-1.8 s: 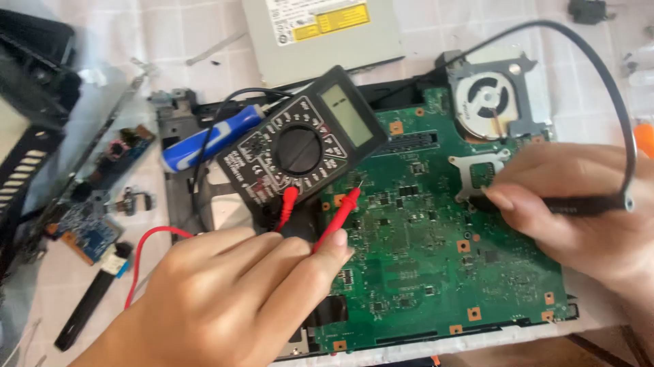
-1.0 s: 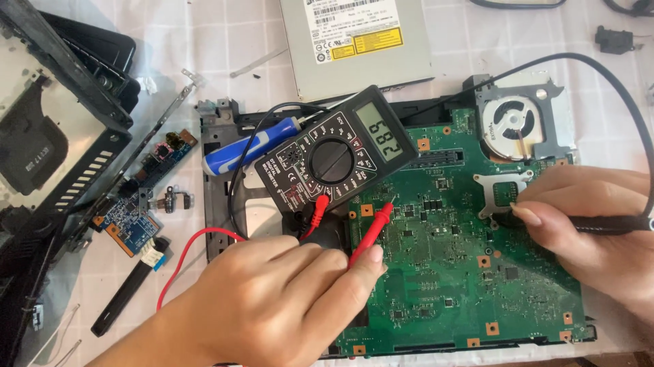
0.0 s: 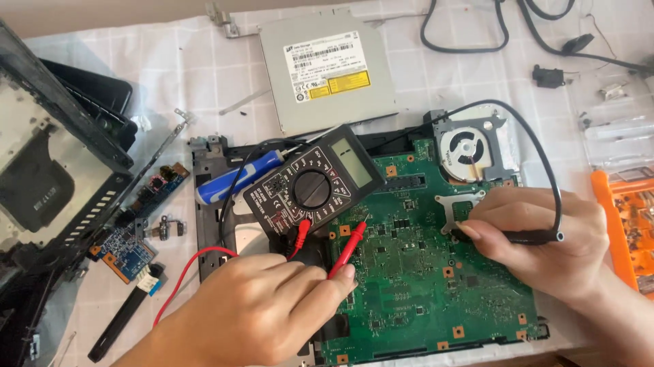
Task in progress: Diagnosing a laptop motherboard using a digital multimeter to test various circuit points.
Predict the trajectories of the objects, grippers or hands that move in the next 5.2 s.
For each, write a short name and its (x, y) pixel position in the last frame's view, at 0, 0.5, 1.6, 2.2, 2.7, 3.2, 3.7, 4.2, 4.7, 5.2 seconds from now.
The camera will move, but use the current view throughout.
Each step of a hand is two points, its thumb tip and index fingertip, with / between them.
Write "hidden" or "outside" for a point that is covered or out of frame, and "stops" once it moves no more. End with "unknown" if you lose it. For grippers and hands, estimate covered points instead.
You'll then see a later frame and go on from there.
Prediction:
red multimeter probe: (347, 252) (347, 253) (344, 254) (343, 254) (351, 261) (366, 265) stops
left hand: (339, 284)/(334, 284) (344, 281)/(321, 297) (339, 286)/(334, 281) (339, 286)/(336, 278) (356, 295)/(349, 289) (394, 327)/(374, 299) (382, 317)/(382, 303) (377, 315)/(373, 304) (376, 314)/(365, 305) (371, 310)/(365, 305)

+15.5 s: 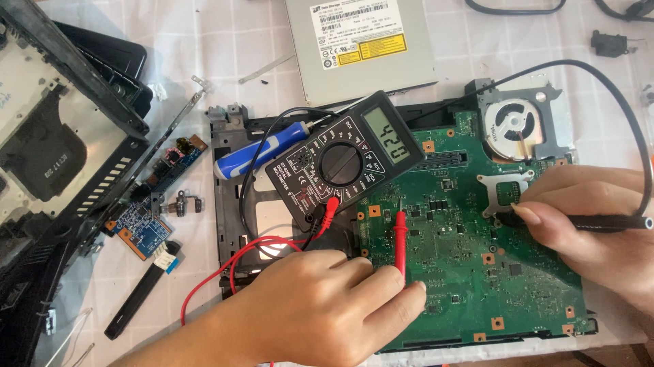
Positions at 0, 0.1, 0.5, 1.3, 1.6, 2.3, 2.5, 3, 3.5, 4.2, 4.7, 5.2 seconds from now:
red multimeter probe: (401, 250) (400, 250) (400, 250) (401, 250) (400, 250) (400, 250) (400, 250) (397, 249) (355, 215) (403, 244) stops
left hand: (410, 295)/(405, 292) (411, 295)/(404, 293) (412, 296)/(405, 291) (406, 293)/(401, 292) (409, 295)/(405, 293) (402, 291)/(405, 291) (396, 291)/(405, 292) (410, 301)/(408, 290) (370, 239)/(381, 207) (424, 296)/(399, 287) (431, 318)/(401, 289) (433, 319)/(402, 291)

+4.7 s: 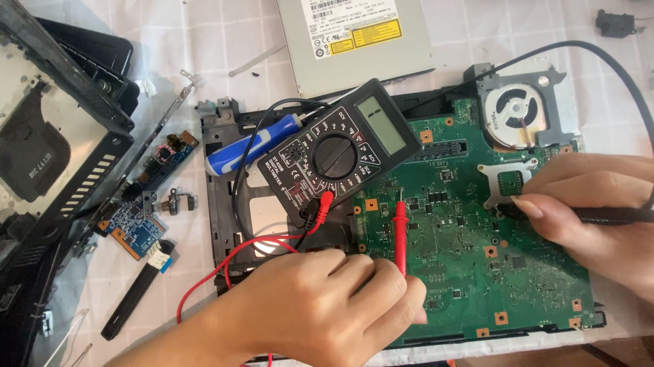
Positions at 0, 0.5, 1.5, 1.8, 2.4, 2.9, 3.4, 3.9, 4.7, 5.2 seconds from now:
left hand: (429, 315)/(397, 285) (431, 316)/(398, 287) (430, 318)/(389, 291) (430, 317)/(391, 290) (427, 298)/(395, 290) (429, 300)/(398, 280) (434, 311)/(395, 291) (432, 309)/(394, 293) (426, 299)/(399, 293) (422, 298)/(400, 292)

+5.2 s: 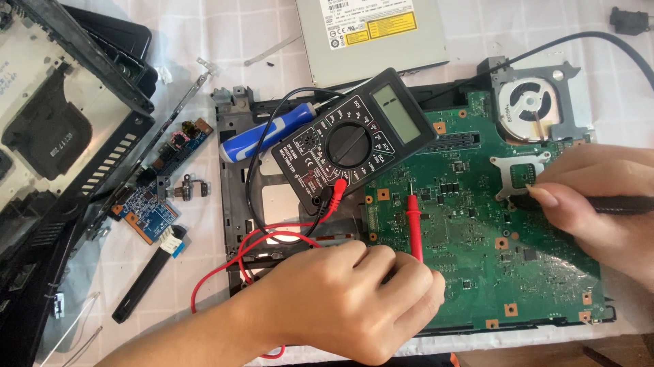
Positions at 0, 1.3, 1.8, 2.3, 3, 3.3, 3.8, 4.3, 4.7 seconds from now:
red multimeter probe: (415, 234) (402, 230) (401, 232) (396, 236) (335, 201) (334, 200) (417, 219) (453, 295) (437, 295)
black multimeter probe: (594, 204) (587, 202) (589, 202) (588, 204) (587, 208) (588, 210) (607, 211) stops
left hand: (436, 284)/(413, 279) (452, 308)/(404, 273) (449, 310)/(401, 276) (451, 318)/(398, 279) (361, 205)/(370, 201) (363, 202)/(372, 198) (446, 315)/(424, 261) (437, 317)/(464, 301) (426, 306)/(466, 295)
right hand: (536, 191)/(538, 194) (543, 193)/(538, 202) (547, 195)/(537, 192) (545, 196)/(541, 203) (543, 196)/(532, 201) (541, 197)/(537, 202) (610, 240)/(568, 139) (488, 310)/(476, 263) (516, 319)/(467, 266)

